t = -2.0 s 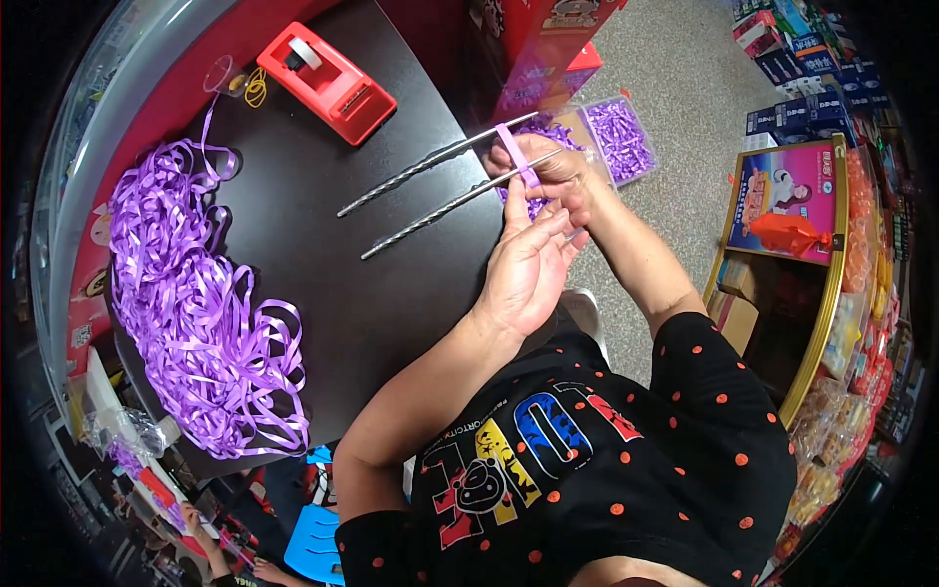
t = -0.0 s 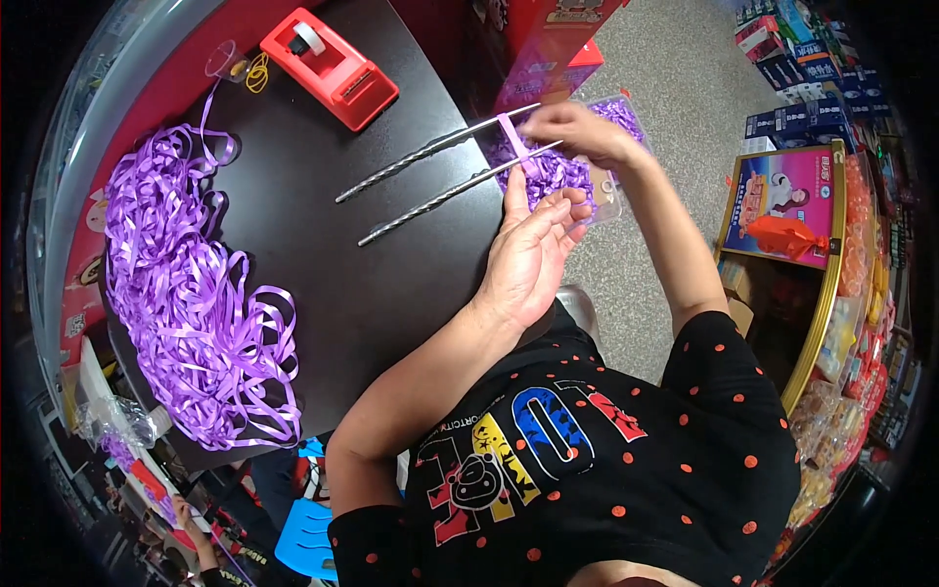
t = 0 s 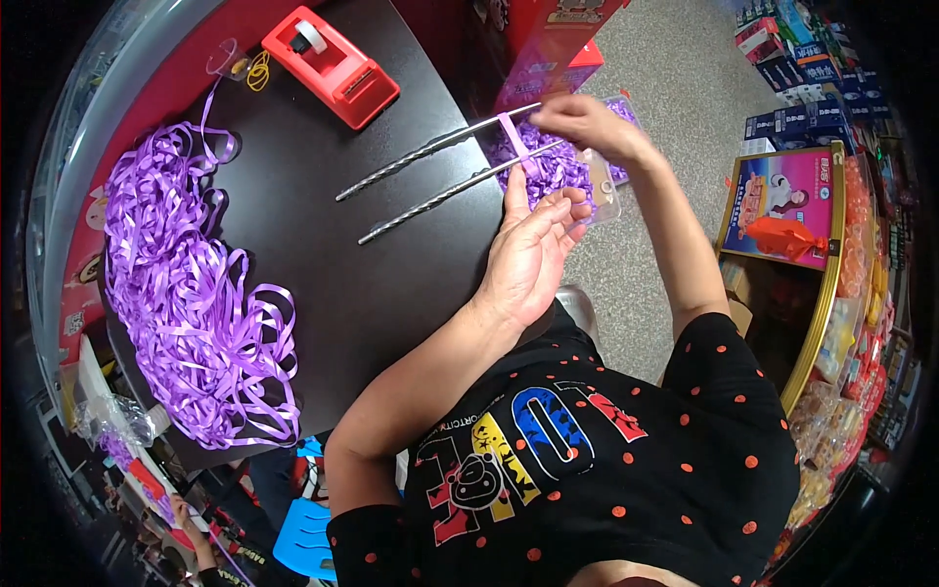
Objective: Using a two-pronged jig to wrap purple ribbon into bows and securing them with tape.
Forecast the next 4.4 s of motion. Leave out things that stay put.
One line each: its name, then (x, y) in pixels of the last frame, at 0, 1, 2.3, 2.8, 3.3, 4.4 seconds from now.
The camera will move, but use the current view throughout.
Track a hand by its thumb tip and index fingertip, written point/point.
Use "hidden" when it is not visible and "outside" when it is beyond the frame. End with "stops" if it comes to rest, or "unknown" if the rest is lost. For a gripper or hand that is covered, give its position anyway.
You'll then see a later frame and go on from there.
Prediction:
purple satin ribbon: (514, 139) (514, 141) (530, 128) hidden hidden hidden
purple satin ribbon: hidden hidden hidden hidden (172, 312) (660, 92)
left hand: (562, 201)/(530, 159) (563, 196)/(528, 156) (539, 230)/(538, 178) (224, 304)/(214, 288) (148, 309)/(140, 295) (619, 70)/(619, 48)
right hand: (532, 118)/(537, 135) (524, 143)/(529, 137) (519, 106)/(510, 107) (580, 129)/(571, 133) (603, 177)/(589, 168) (707, 127)/(679, 112)

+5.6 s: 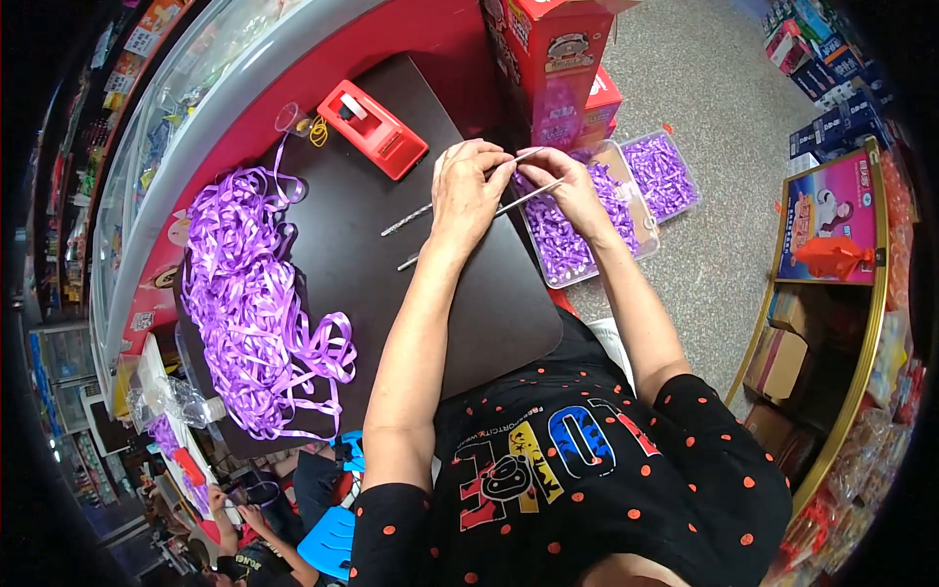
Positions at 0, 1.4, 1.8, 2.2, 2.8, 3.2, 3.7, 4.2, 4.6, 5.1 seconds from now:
purple satin ribbon: (516, 164) (531, 189) (528, 186) (530, 196) (540, 228) (555, 254) (566, 266) (531, 193) (487, 119) (537, 183)
right hand: (527, 168)/(520, 153) (559, 228)/(564, 228) (565, 202)/(561, 205) (564, 227)/(568, 228) (571, 304)/(572, 297) (594, 357)/(595, 350) (613, 375)/(615, 358) (638, 236)/(567, 102) (452, 2)/outside (503, 135)/(489, 141)

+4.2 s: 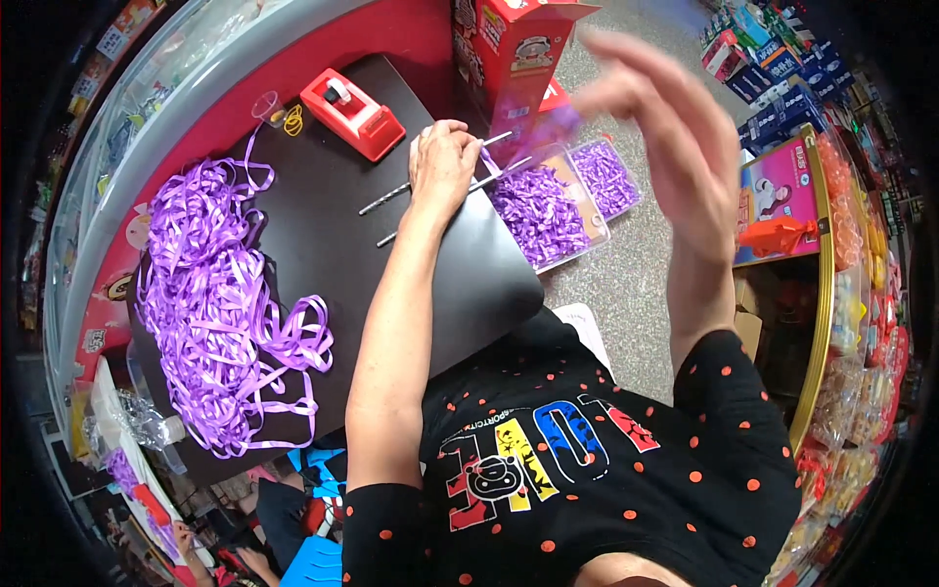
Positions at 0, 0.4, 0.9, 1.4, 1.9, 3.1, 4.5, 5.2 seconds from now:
purple satin ribbon: (516, 156) (462, 109) (499, 174) (522, 208) (494, 139) (483, 140) (496, 163) (488, 162)
left hand: (479, 143)/(471, 142) (475, 163)/(473, 150) (473, 163)/(479, 145) (471, 159)/(477, 141) (469, 153)/(473, 134) (448, 148)/(451, 123) (510, 180)/(537, 181) (483, 175)/(510, 181)
right hand: (649, 114)/(585, 46) (442, 2)/(428, 1) (464, 135)/(449, 143) (604, 236)/(574, 221) (558, 54)/(508, 43) (507, 60)/(468, 70) (541, 162)/(522, 167) (408, 84)/(404, 84)

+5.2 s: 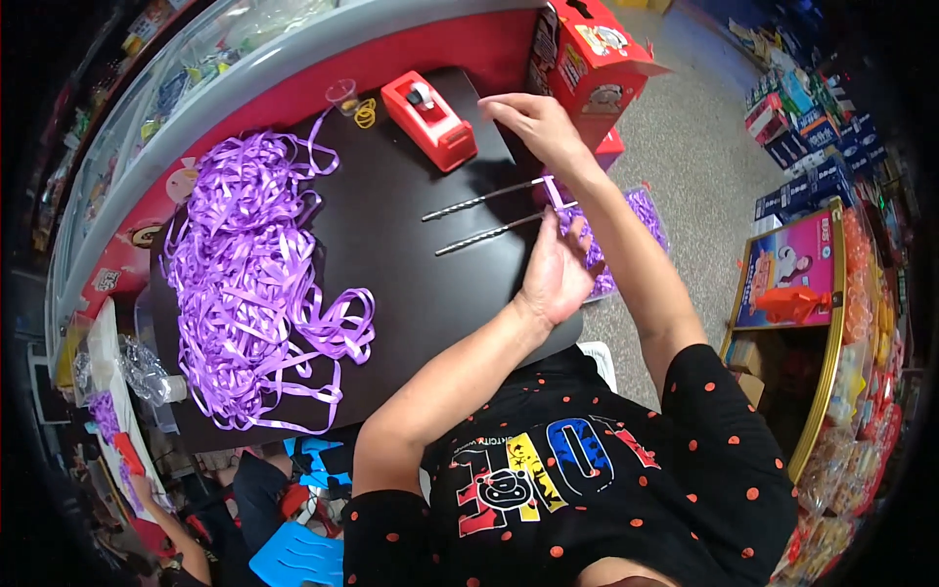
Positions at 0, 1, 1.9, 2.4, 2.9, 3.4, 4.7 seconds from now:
piece of clear tape: hidden (457, 93) (475, 133) (585, 191) (592, 216) (596, 219) (555, 192)
left hand: (547, 206)/(572, 217) (551, 199)/(585, 195) (554, 199)/(587, 201) (583, 215)/(585, 197) (592, 229)/(585, 202) (594, 230)/(579, 200) (592, 235)/(577, 208)
right hand: (493, 106)/(486, 104) (461, 86)/(467, 91) (479, 132)/(488, 137) (595, 177)/(582, 199) (598, 222)/(605, 229) (617, 223)/(607, 215) (555, 195)/(557, 198)

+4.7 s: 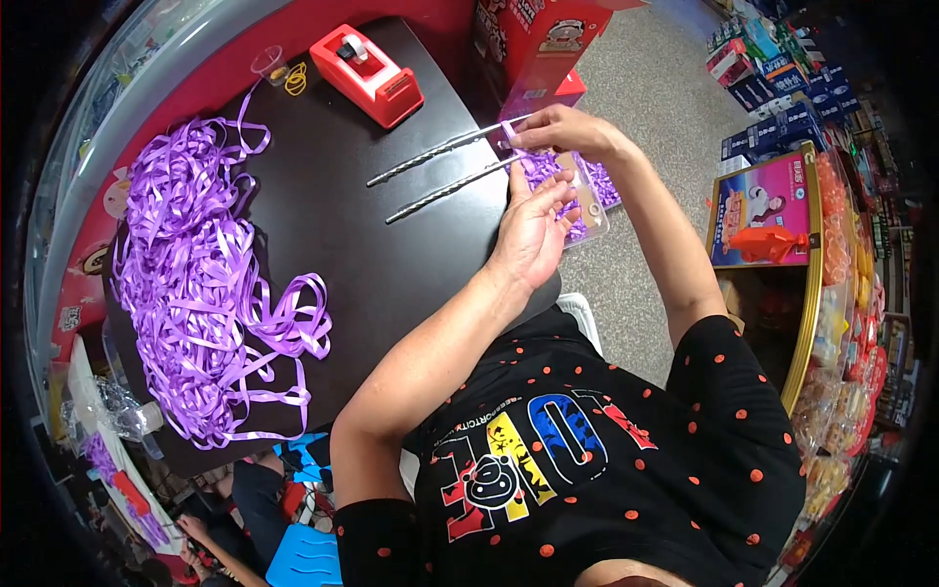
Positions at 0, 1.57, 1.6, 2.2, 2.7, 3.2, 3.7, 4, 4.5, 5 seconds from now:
left hand: (562, 183)/(542, 155) (567, 202)/(536, 158) (566, 201)/(535, 158) (568, 200)/(529, 159) (562, 202)/(535, 160) (567, 202)/(529, 163) (565, 201)/(532, 156) (568, 203)/(533, 159) (561, 203)/(534, 161) (565, 196)/(542, 154)
right hand: (515, 143)/(517, 145) (549, 121)/(537, 138) (550, 119)/(538, 136) (537, 139)/(527, 149) (501, 156)/(493, 160) (542, 143)/(545, 146) (528, 152)/(510, 146) (528, 150)/(517, 151) (549, 150)/(524, 147) (504, 137)/(504, 140)

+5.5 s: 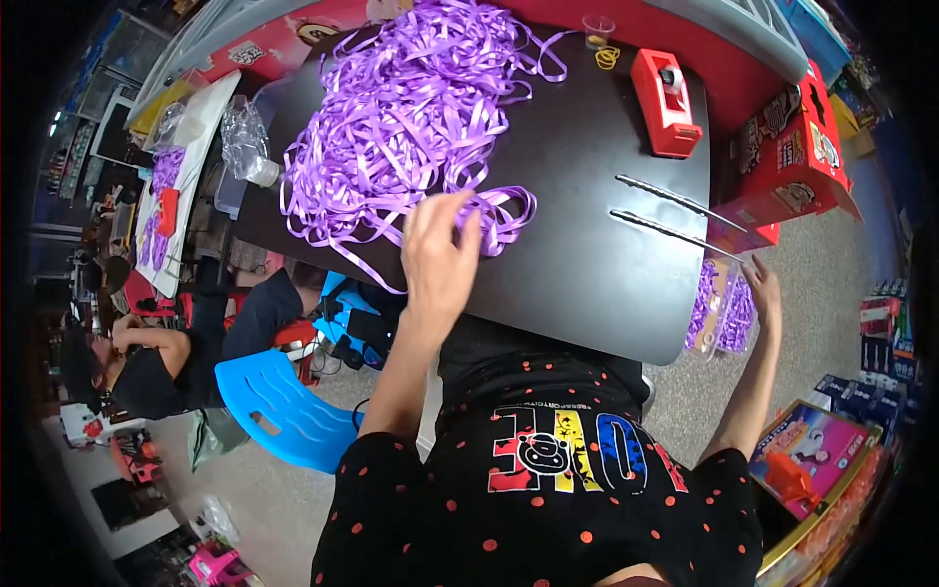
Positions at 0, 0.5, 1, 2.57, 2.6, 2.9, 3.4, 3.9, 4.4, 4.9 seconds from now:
purple satin ribbon: hidden hidden hidden (769, 267) (778, 268) (803, 263) (751, 228) (709, 221) (703, 228) (695, 231)
left hand: (475, 216)/(466, 196) (504, 207)/(506, 194) (513, 144)/(507, 138) (780, 255)/(774, 256) (790, 261)/(784, 260) (810, 246)/(802, 238) (744, 217)/(752, 212) (711, 205)/(720, 198) (714, 217)/(710, 212) (713, 215)/(708, 208)
right hand: (746, 264)/(755, 257) (736, 238)/(733, 224) (649, 234)/(646, 219) (807, 264)/(815, 236) (817, 268)/(825, 238) (824, 273)/(818, 238) (758, 240)/(751, 234) (707, 229)/(701, 224) (703, 227)/(703, 212) (681, 245)/(684, 238)

